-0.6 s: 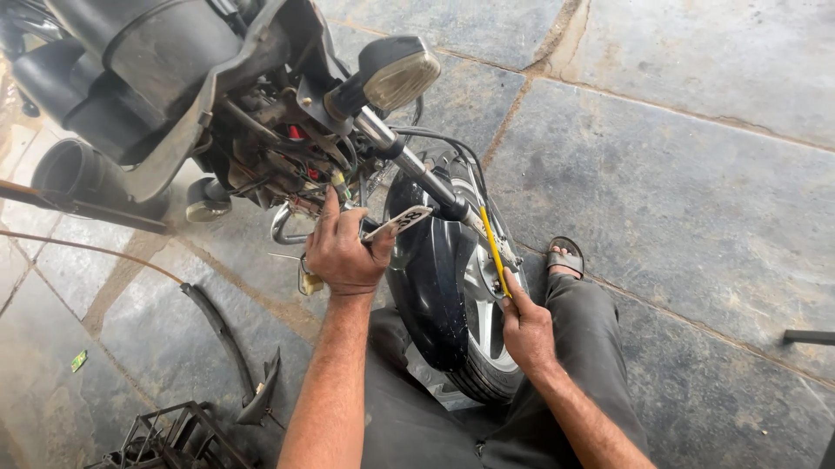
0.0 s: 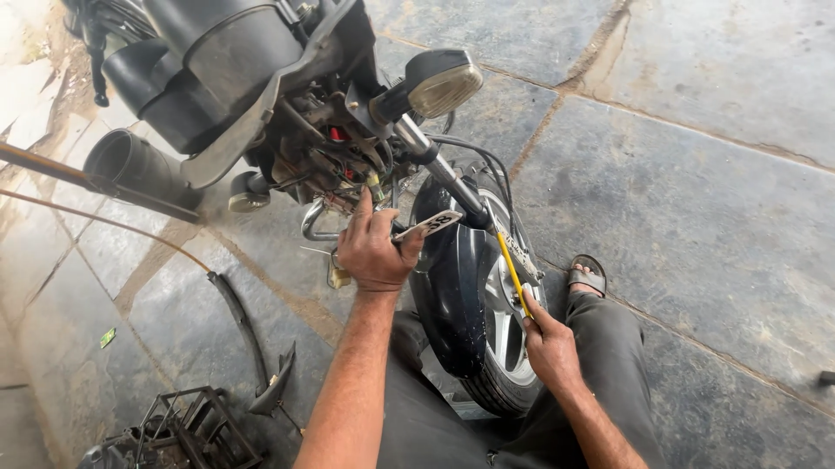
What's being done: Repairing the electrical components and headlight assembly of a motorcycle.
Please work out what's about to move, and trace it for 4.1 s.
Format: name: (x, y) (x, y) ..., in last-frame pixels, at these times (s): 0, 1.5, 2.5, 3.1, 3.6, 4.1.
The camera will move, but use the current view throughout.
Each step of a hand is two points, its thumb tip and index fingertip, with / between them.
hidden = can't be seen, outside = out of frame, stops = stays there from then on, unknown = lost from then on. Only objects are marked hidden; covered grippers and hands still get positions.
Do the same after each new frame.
long yellow screwdriver with green handle: (519, 289) (530, 296) (538, 284) (597, 303) (582, 322) (552, 320)
right hand: (524, 318)/(524, 290) (545, 337)/(540, 298) (567, 323)/(549, 282) (606, 348)/(615, 315) (578, 356)/(588, 317) (561, 359)/(558, 316)

